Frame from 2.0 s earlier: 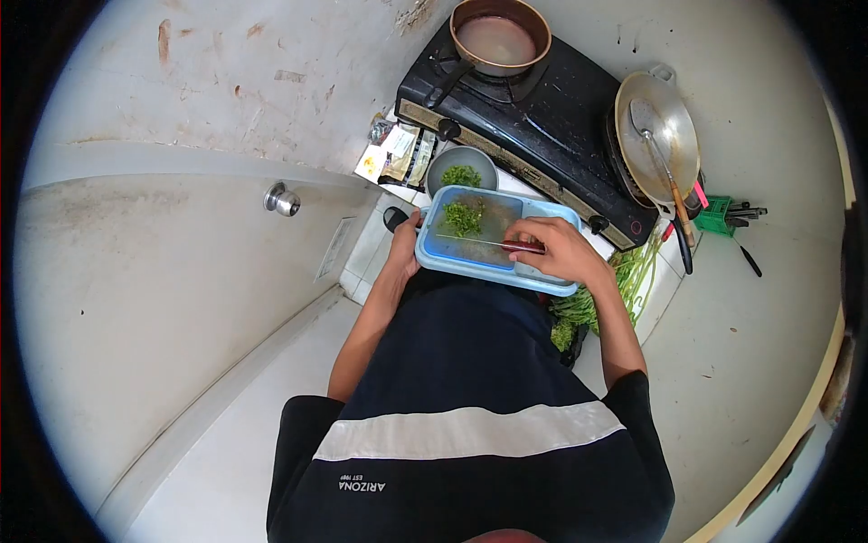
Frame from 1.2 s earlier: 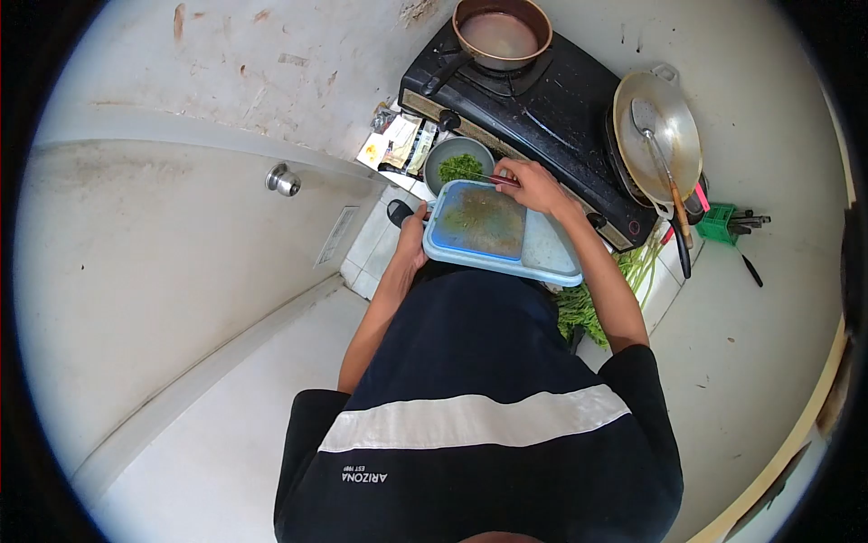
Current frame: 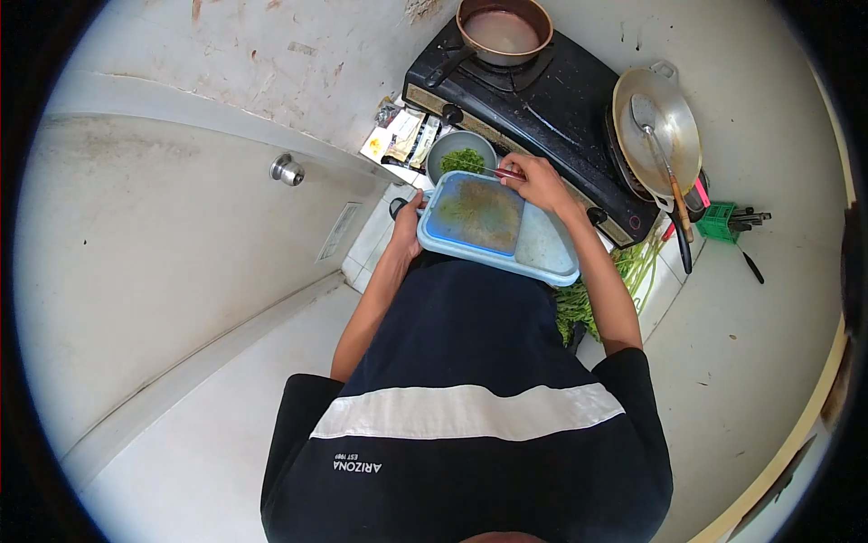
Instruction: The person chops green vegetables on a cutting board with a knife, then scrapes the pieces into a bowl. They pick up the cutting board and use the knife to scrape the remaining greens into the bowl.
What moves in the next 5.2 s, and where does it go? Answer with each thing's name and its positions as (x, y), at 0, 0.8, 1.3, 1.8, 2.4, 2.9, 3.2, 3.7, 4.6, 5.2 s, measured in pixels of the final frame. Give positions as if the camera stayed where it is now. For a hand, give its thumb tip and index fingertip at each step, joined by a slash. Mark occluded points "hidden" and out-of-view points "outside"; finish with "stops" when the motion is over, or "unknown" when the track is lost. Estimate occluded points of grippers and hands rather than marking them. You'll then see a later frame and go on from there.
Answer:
red-handled kitchen knife: (488, 170) (484, 187) (494, 167) (500, 193) (538, 179) (502, 162) (496, 172) (489, 174) (471, 187) (487, 159)
right hand: (506, 178)/(506, 165) (503, 194)/(498, 181) (495, 165)/(494, 167) (522, 186)/(518, 191) (560, 180)/(554, 172) (522, 171)/(518, 159) (513, 178)/(508, 167) (512, 175)/(503, 162) (504, 171)/(490, 170) (515, 153)/(502, 148)

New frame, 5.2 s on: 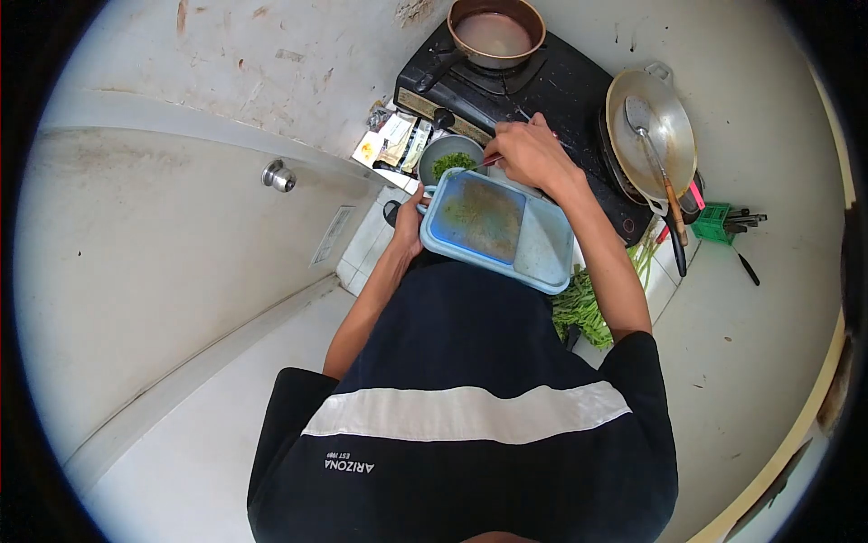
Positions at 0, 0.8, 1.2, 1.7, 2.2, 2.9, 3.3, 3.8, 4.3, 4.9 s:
red-handled kitchen knife: (477, 166) (494, 165) (486, 158) (493, 170) (485, 210) (488, 186) (487, 161) (489, 184) (488, 163) (469, 155)
right hand: (506, 159)/(493, 154) (518, 168)/(507, 157) (515, 152)/(505, 146) (515, 173)/(504, 163) (511, 216)/(499, 201) (506, 193)/(499, 178) (505, 170)/(501, 159) (510, 181)/(507, 181) (509, 169)/(503, 158) (493, 158)/(486, 150)

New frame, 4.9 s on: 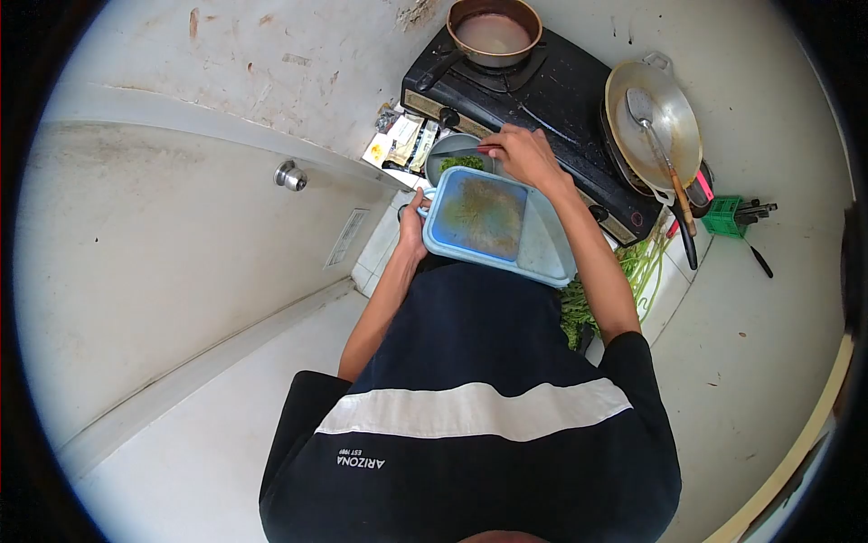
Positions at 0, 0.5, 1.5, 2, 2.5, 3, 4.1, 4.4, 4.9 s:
blue plastic cutting board: (500, 225) (500, 225) (500, 220) (468, 198) (476, 211) (504, 252) (553, 254) (551, 244) (554, 238)
red-handled kitchen knife: (471, 149) (498, 156) (500, 158) (513, 154) (555, 257) (551, 330) (615, 282) (613, 264) (608, 254)
left hand: (418, 184)/(434, 202) (416, 185)/(436, 198) (423, 172)/(436, 188) (398, 150)/(411, 166) (423, 139)/(428, 160) (481, 166)/(481, 188) (499, 209)/(500, 212) (497, 203)/(488, 198) (512, 209)/(496, 199)
right hand: (494, 152)/(488, 145) (526, 154)/(518, 146) (521, 163)/(513, 152) (528, 178)/(538, 178) (523, 266)/(536, 272) (520, 321)/(527, 329) (596, 290)/(608, 290) (592, 281)/(603, 279) (587, 274)/(599, 274)

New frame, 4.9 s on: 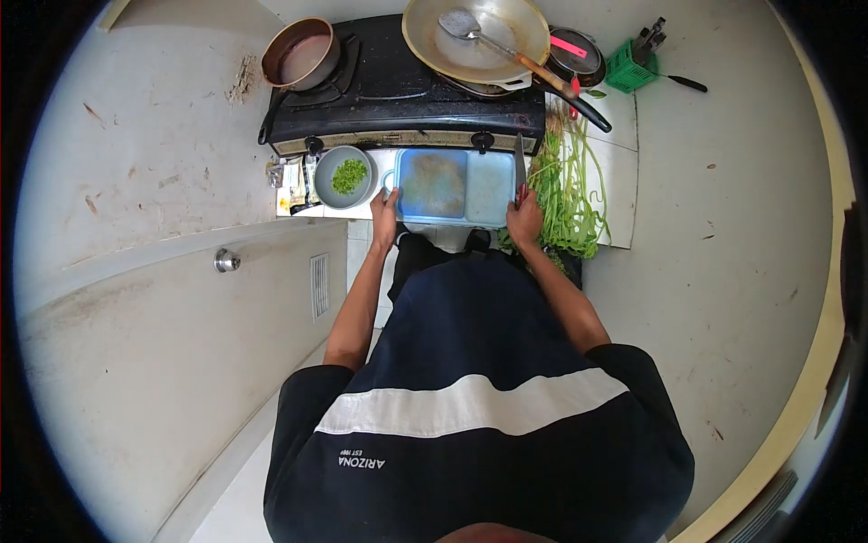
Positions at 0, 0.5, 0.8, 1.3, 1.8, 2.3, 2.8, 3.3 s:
red-handled kitchen knife: (521, 171) (522, 176) (511, 187) (514, 185) (504, 179) (507, 172) (501, 168) (497, 174)
left hand: (395, 185)/(386, 185) (413, 200)/(396, 187) (422, 215)/(398, 192) (403, 194)/(389, 190) (405, 203)/(391, 198) (396, 197)/(395, 203) (386, 202)/(384, 204) (382, 206)/(382, 204)

